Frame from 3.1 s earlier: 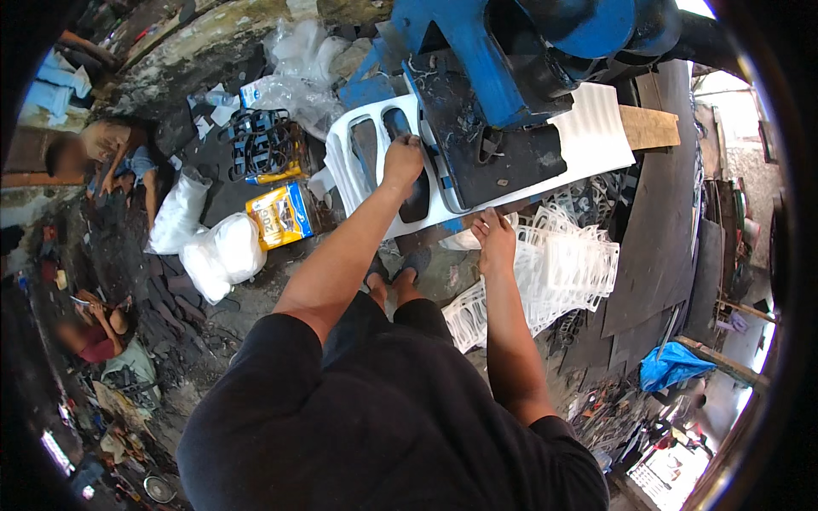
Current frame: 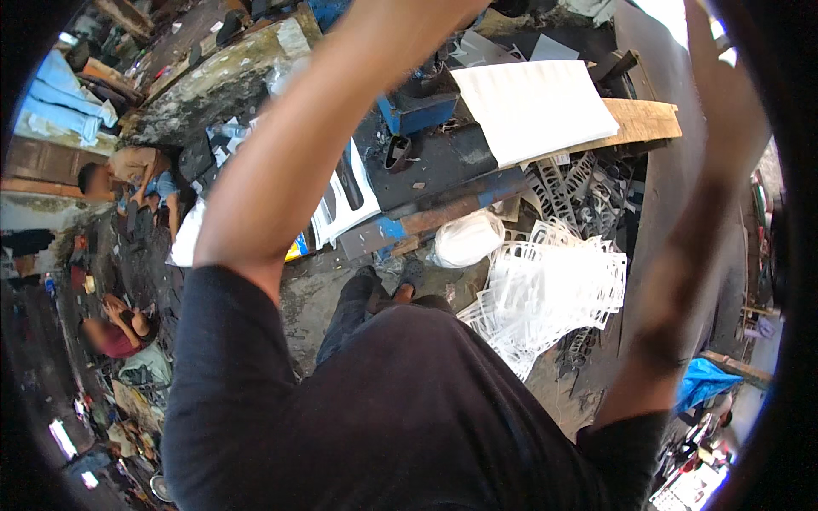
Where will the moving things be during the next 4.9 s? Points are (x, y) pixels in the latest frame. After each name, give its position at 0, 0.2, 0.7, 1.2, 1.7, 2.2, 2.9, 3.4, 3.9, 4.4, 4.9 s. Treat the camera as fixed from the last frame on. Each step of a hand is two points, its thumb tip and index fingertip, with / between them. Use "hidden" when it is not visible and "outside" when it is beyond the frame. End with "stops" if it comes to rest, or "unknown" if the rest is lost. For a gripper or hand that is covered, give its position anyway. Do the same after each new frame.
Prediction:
stack of white foam sheets: (530, 110) (530, 110) (499, 115) (502, 121) (503, 120) (504, 118) stops
blue sole-shaped cutting die: (350, 179) (350, 179) (357, 183) (363, 187) (313, 205) (339, 192) (396, 198) (455, 244) (447, 274) (426, 270) (508, 231)
bunch of white foam soles: hidden hidden hidden hidden (328, 173) (333, 183) (383, 205) (456, 222) (478, 238) (460, 238) (451, 239)
left hand: outside (337, 210)/(316, 196) (360, 245)/(347, 240) (352, 187)/(356, 187) (313, 186)/(334, 193) (301, 174)/(339, 185) (384, 239)/(333, 164) (454, 274)/(445, 220) (453, 295)/(442, 250) (434, 290)/(416, 250) (439, 251)/(410, 216)
right hand: (592, 28)/(604, 18) (471, 188)/(472, 186) (413, 204)/(411, 211) (406, 213)/(409, 213) (397, 216)/(394, 218) (309, 158)/(346, 125) (400, 198)/(416, 167) (455, 248)/(464, 227) (499, 235)/(510, 230) (472, 226)/(483, 223) (539, 227)/(513, 214)

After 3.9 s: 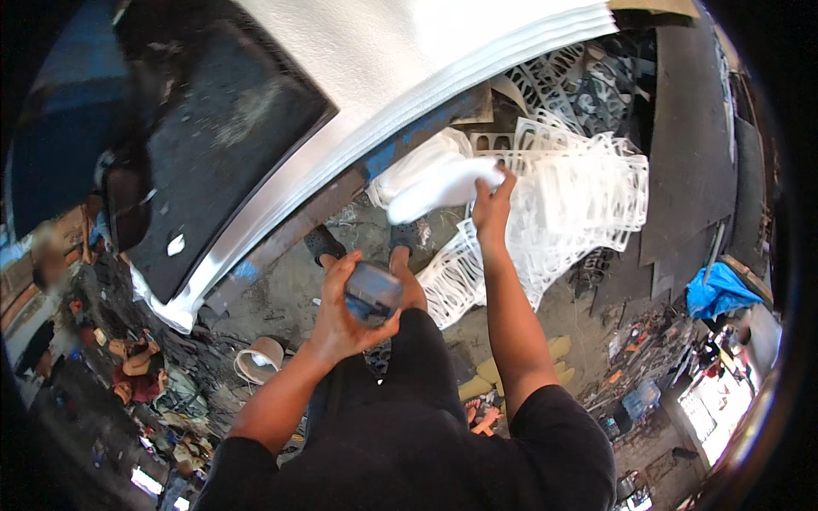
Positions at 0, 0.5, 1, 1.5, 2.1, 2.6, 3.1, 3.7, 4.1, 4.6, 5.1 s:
stack of white foam sheets: (422, 45) (422, 45) (422, 45) outside outside outside outside outside outside outside outside
blue sole-shaped cutting die: (373, 293) (347, 264) (357, 422) hidden (51, 336) (65, 307) (67, 335) stops
bunch of white foam soles: (444, 187) (423, 179) (395, 198) stops
left hand: (392, 312)/(353, 262) (368, 300)/(318, 256) (282, 353)/(203, 303) (207, 164)/(214, 161) (184, 225)/(192, 214) (182, 224)/(192, 211) (178, 222)/(187, 206) (162, 136)/(167, 128) (173, 99)/(177, 86) (177, 94)/(182, 80) (183, 94)/(185, 82)
right hand: (477, 181)/(494, 169) (440, 160)/(456, 152) (539, 267)/(473, 215) outside (170, 278)/(144, 237) (184, 261)/(161, 220) (272, 237)/(305, 222) (340, 186)/(332, 179) (267, 227)/(261, 205) (256, 258)/(285, 216) (243, 243)/(272, 202)

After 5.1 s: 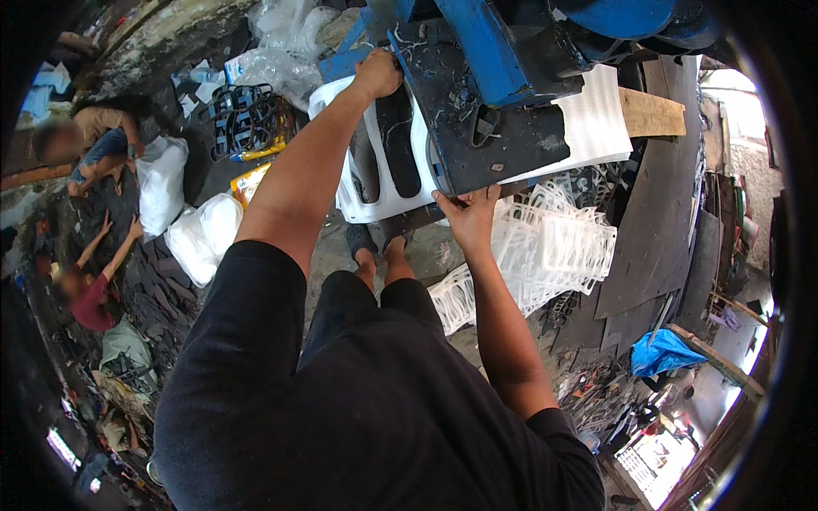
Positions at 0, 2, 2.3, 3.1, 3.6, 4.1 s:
stack of white foam sheets: (592, 121) (646, 128) (646, 128) (646, 128) (646, 128) (607, 133)
left hand: (402, 73)/(397, 64) (728, 234)/(722, 216) (651, 247)/(652, 232) unknown
right hand: (436, 195)/(467, 178) (728, 286)/(734, 284) (624, 237)/(652, 248) unknown

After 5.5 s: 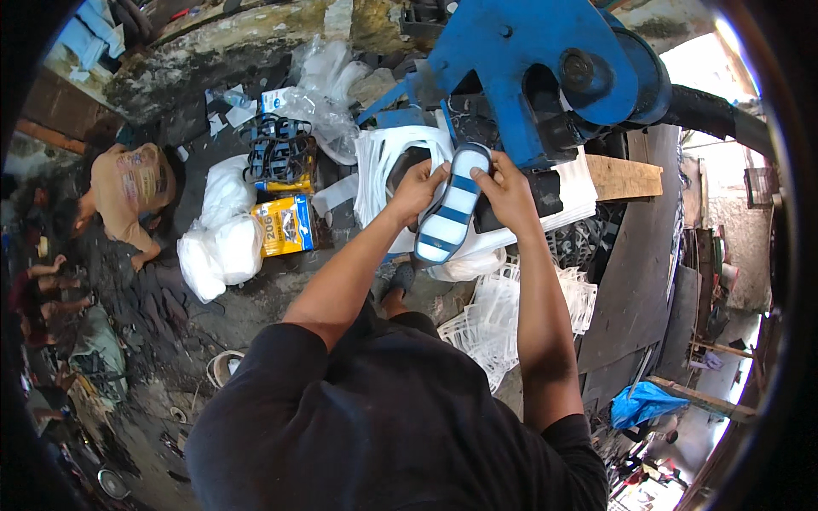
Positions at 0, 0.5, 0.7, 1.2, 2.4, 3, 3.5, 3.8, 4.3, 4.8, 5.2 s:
stack of white foam sheets: (575, 187) (576, 186) (574, 184) (574, 184) (574, 184) (574, 184) (566, 167) (574, 177) (571, 194) stops
blue sole-shaped cutting die: (452, 204) (482, 197) (513, 204) (605, 278) (511, 269) (574, 263) (604, 273) (586, 279) (484, 199) (444, 183) (449, 181)
bunch of white foam soles: (455, 201) (485, 195) (506, 192) (551, 257) (467, 253) (487, 259) stops
left hand: (448, 166)/(457, 173) (440, 162)/(418, 165) (511, 236)/(483, 159) (543, 277)/(555, 232) (469, 295)/(470, 273) (540, 290)/(526, 262) (427, 177)/(420, 177) (442, 174)/(432, 173) (407, 186)/(411, 183) (409, 188)/(410, 184) (408, 188)/(404, 184)
right hand: (473, 171)/(480, 161) (514, 176)/(522, 157) (520, 194)/(538, 165) (568, 248)/(560, 243) (489, 261)/(489, 255) (533, 288)/(512, 290) (606, 275)/(597, 260) (583, 291)/(582, 269) (445, 242)/(460, 208) (422, 226)/(436, 199) (424, 227)/(443, 204)

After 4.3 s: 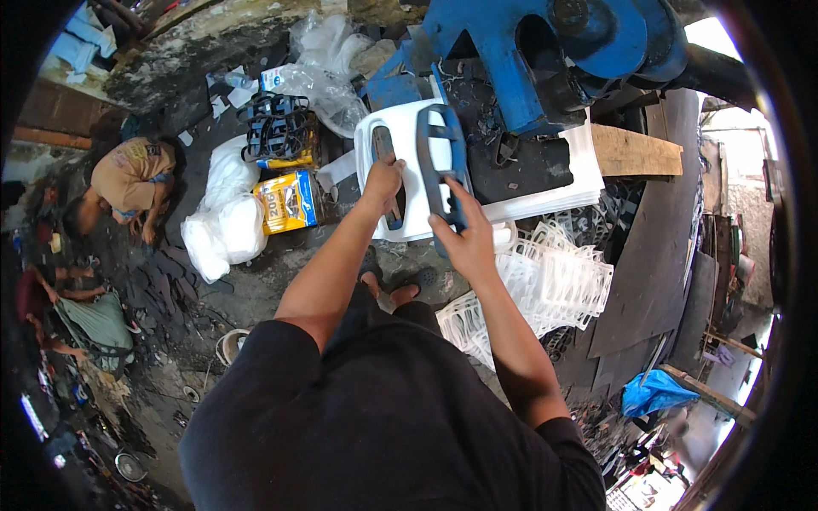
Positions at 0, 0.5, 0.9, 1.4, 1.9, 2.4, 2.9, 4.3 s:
stack of white foam sheets: (583, 166) (581, 167) (583, 171) (585, 154) (589, 150) (587, 148) (587, 151) (589, 143)
blue sole-shaped cutting die: (442, 169) (420, 156) (423, 153) (466, 164) stops
left hand: (400, 160)/(405, 156) (401, 162)/(403, 157) (400, 162)/(397, 157) (406, 155)/(403, 146) (416, 88)/(413, 78) (423, 105)/(423, 98) (414, 103)/(423, 96) (429, 133)/(433, 138)
right hand: (434, 219)/(450, 181) (415, 202)/(429, 172) (417, 203)/(437, 177) (493, 199)/(493, 197) (478, 217)/(474, 213) (469, 214)/(469, 204) (438, 211)/(466, 207) (499, 205)/(492, 208)

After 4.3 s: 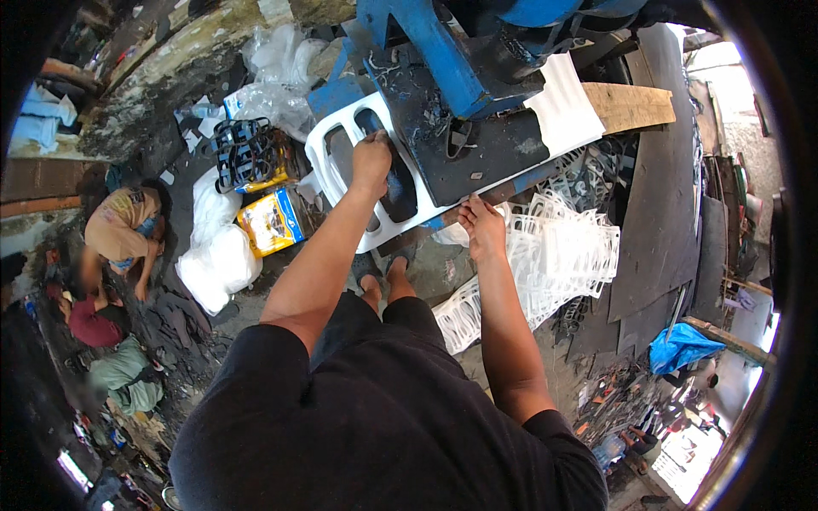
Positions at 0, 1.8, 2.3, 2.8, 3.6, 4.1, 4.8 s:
stack of white foam sheets: (565, 112) (655, 141) (655, 141) (655, 141) (564, 131) (565, 143) (559, 134)
blue sole-shaped cutting die: (412, 168) (412, 168) (412, 168) (412, 168) (412, 168) (389, 178) (344, 186)
left hand: (387, 133)/(394, 137) (641, 221)/(633, 206) unknown
right hand: (476, 197)/(470, 200) (607, 222)/(640, 228) unknown

